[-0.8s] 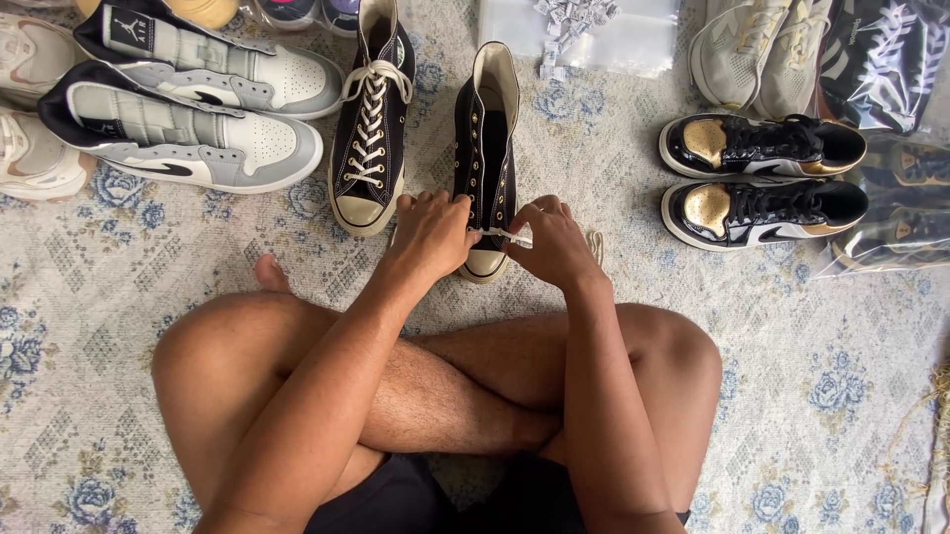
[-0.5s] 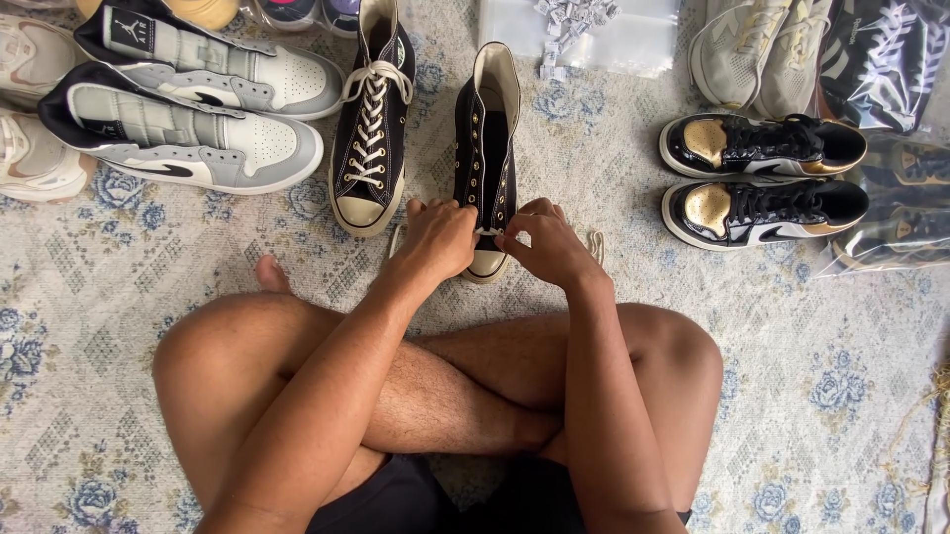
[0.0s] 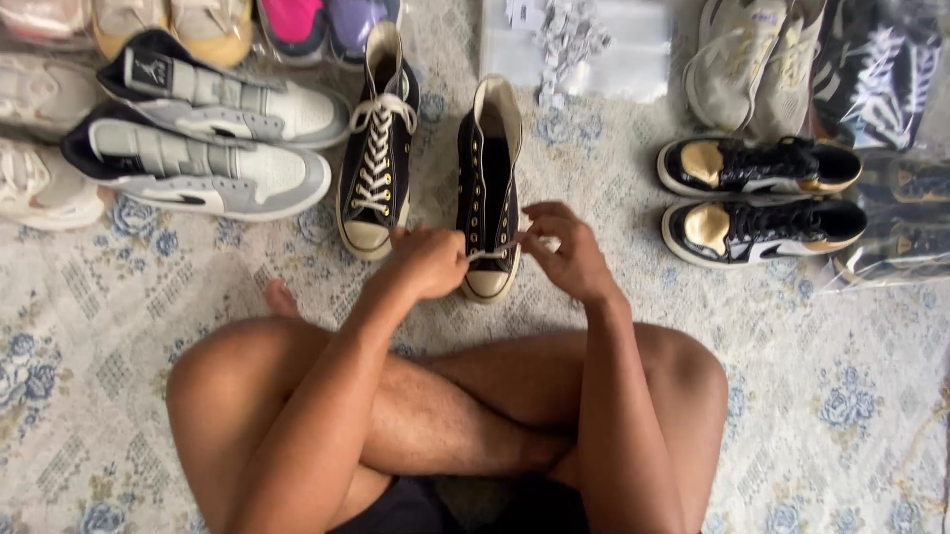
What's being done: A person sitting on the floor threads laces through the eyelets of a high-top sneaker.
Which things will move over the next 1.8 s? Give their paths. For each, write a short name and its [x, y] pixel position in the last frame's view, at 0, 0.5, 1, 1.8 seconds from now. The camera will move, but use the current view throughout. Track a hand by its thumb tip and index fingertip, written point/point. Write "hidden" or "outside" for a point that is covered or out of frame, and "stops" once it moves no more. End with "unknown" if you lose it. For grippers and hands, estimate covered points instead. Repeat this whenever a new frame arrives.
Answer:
white shoelace: [493, 252] [493, 248] [511, 237] [396, 195]
left hand: [459, 260]/[455, 264] [455, 236]/[456, 248] [514, 320]/[497, 311] [495, 238]/[490, 242]
right hand: [519, 239]/[523, 252] [581, 197]/[585, 234] [687, 164]/[660, 193] [345, 160]/[371, 66]

